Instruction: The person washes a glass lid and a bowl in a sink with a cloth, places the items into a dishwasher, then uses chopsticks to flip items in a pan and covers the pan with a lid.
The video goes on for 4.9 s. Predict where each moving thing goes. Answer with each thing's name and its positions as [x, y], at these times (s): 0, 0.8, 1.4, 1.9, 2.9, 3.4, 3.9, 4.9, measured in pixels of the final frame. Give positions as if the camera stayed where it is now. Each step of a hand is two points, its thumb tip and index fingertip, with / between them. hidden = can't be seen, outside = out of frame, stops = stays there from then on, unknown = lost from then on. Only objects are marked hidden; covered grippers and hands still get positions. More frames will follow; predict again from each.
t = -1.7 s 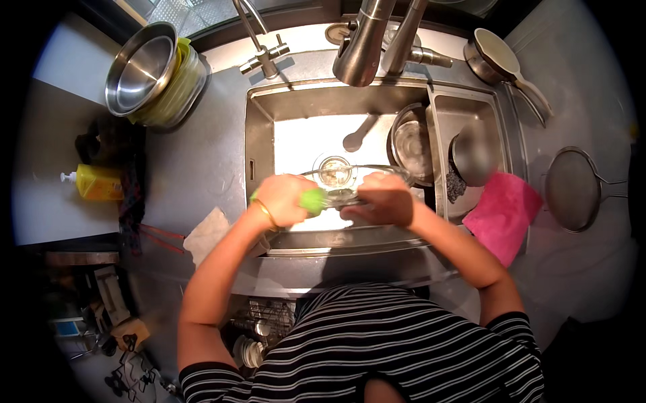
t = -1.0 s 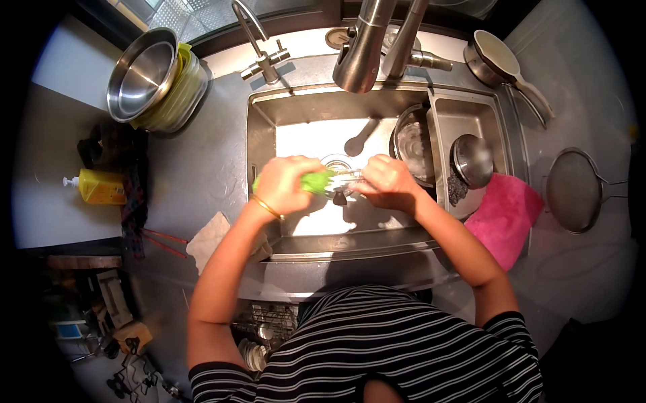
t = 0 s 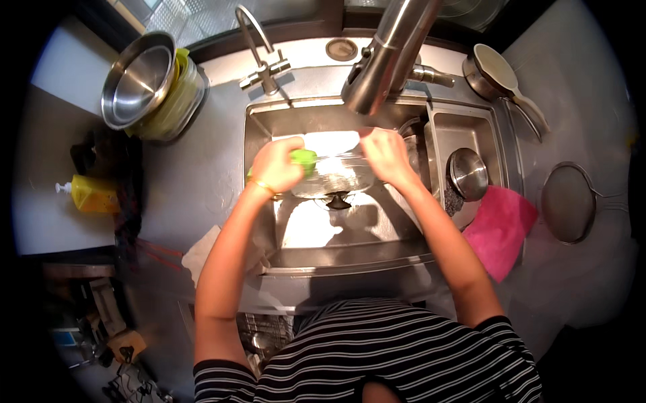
large glass lid with black knob: [336, 173] [331, 178] [329, 173] [330, 184] [332, 186] [329, 187] [329, 185] [332, 183]
green dishcloth: [301, 160] [297, 173] [293, 169] [331, 191] [349, 201] [299, 205] [295, 202] [354, 206]
left hand: [304, 161]/[301, 157] [296, 177]/[297, 172] [291, 177]/[292, 167] [334, 198]/[335, 175] [352, 221]/[347, 194] [301, 213]/[296, 199] [298, 193]/[295, 191] [344, 203]/[342, 199]
right hand: [359, 135]/[363, 143] [354, 139]/[357, 144] [362, 135]/[366, 149] [349, 152]/[355, 162] [379, 198]/[383, 197] [374, 199]/[378, 203] [373, 198]/[376, 205] [369, 195]/[371, 204]

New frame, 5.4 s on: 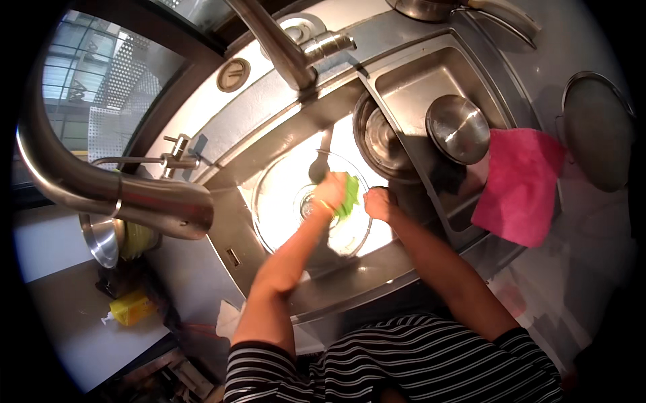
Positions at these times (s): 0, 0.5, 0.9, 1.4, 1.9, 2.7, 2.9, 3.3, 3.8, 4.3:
green dishcloth: [346, 195] [323, 174] [297, 181] [313, 197] [294, 221] [389, 146] stops
steel faucet lever: [339, 42] [339, 42] [339, 42] [354, 36] [355, 36] [350, 39] [362, 32] [361, 34] [361, 34] [352, 35]
left hand: [339, 187]/[335, 185] [320, 177]/[320, 180] [298, 184]/[296, 179] [299, 197]/[296, 198] [280, 200]/[280, 187] [339, 195]/[340, 196] [307, 180]/[313, 178] [288, 182]/[298, 181] [306, 183]/[311, 180] [302, 174]/[305, 175]
right hand: [367, 199]/[374, 202] [375, 204]/[378, 205] [375, 203]/[378, 205] [362, 22]/[382, 37] [373, 58]/[386, 63] [363, 44]/[377, 37] [379, 25]/[391, 24] [292, 178]/[290, 188] [335, 117]/[337, 120] [385, 38]/[385, 31]

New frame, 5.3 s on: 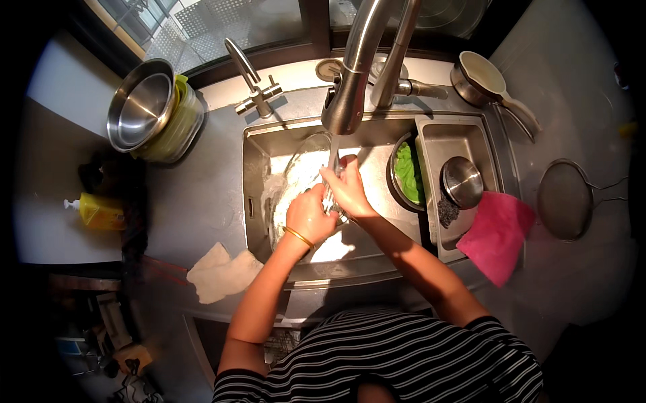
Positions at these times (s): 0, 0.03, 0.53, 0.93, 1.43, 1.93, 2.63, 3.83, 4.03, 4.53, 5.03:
large glass lid with black knob: [306, 191] [305, 189] [322, 203] [332, 199] [344, 198] [344, 205] [335, 203] [324, 203] [312, 206] [327, 202] [336, 206]
steel faucet lever: [430, 91] [430, 91] [433, 88] [417, 79] [422, 78] stops
left hand: [331, 211]/[320, 202] [328, 206]/[316, 200] [311, 186]/[304, 184] [337, 182]/[332, 179] [334, 178]/[327, 167] [335, 169]/[330, 165] [316, 170]/[308, 168] [352, 170]/[340, 149] [300, 165]/[287, 154] [311, 169]/[303, 156] [300, 167]/[291, 175]
right hand: [325, 165]/[333, 167] [322, 155]/[328, 156] [437, 88]/[430, 99] [417, 60]/[420, 64] [423, 62]/[424, 53] [330, 145]/[327, 146] [320, 150]/[313, 157] [348, 196]/[347, 181] [334, 189]/[331, 173] [366, 204]/[360, 185] [379, 192]/[385, 202]

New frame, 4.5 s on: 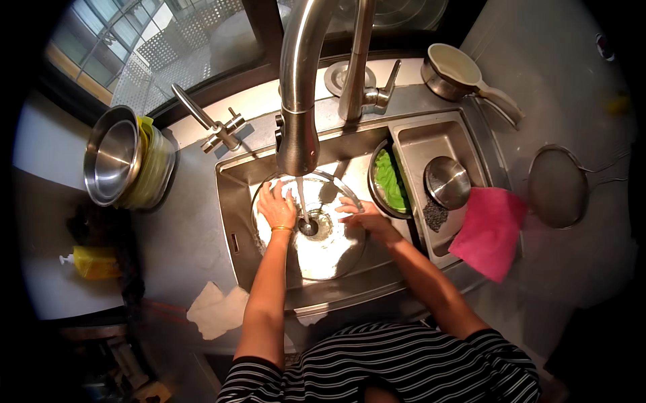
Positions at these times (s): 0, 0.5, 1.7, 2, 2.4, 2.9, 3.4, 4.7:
large glass lid with black knob: [311, 224] [322, 223] [311, 204] [304, 222] [310, 208] [368, 261] [499, 203] [498, 159]
left hand: [290, 192]/[279, 180] [279, 191]/[272, 199] [247, 196]/[250, 204] [258, 215]/[255, 213] [249, 223]/[245, 213] [317, 326]/[300, 318] [477, 195]/[492, 188] [435, 169]/[432, 152]
right hand: [350, 221]/[342, 202] [364, 202]/[372, 211] [377, 189]/[385, 185] [297, 206]/[297, 196] [356, 205]/[358, 201] [411, 200]/[389, 190] [477, 192]/[477, 191] [510, 199]/[511, 193]

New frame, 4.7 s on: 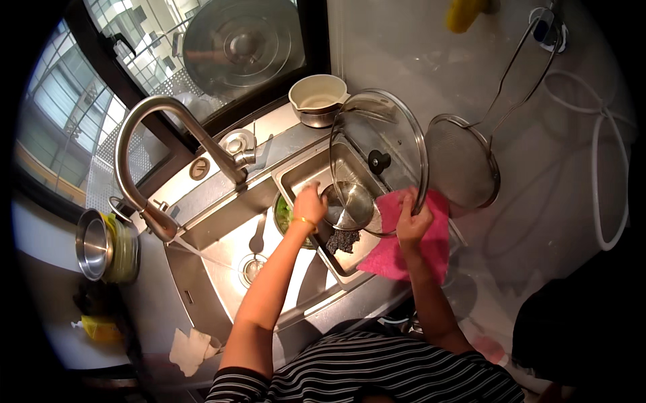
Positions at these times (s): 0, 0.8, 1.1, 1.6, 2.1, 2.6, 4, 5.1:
large glass lid with black knob: [378, 163] [280, 275] [239, 318] [167, 387] hidden hidden hidden hidden
left hand: [325, 197]/[318, 183] [227, 314]/[209, 282] [196, 366]/[174, 340] outside unknown
right hand: [408, 197]/[410, 190] [288, 176]/[287, 174] [283, 94]/[281, 93] [227, 242]/[229, 242] [182, 378]/[183, 379] outside outside [274, 381]/[265, 363]

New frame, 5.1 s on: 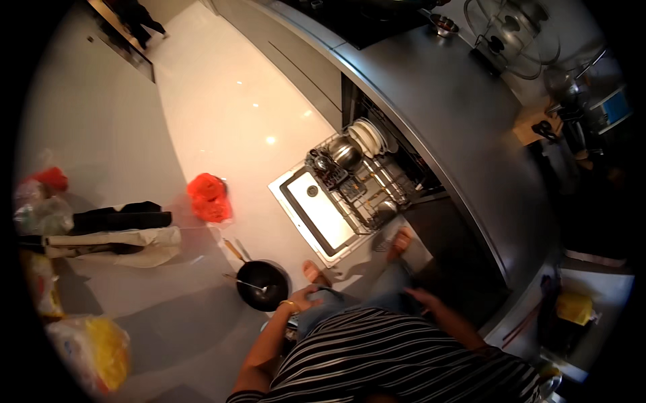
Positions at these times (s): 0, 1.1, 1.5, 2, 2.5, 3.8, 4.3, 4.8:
lower dishwasher rack with dishes: [361, 173] [360, 168] [379, 155] hidden hidden hidden hidden hidden
dishwasher door: [325, 207] [320, 200] [326, 186] [344, 172] [331, 89] hidden hidden hidden
white plate: outside outside outside outside outside [385, 1] outside outside
left hand: [320, 302]/[314, 290] [307, 234]/[306, 236] [306, 236]/[297, 239] [340, 225]/[327, 220] [263, 184]/[267, 181] [255, 45]/[259, 44] outside outside
right hand: [403, 290]/[413, 294] [361, 212]/[364, 206] [381, 193]/[386, 184] [400, 254]/[395, 258] [363, 104]/[367, 102] [405, 8]/[405, 9] outside outside

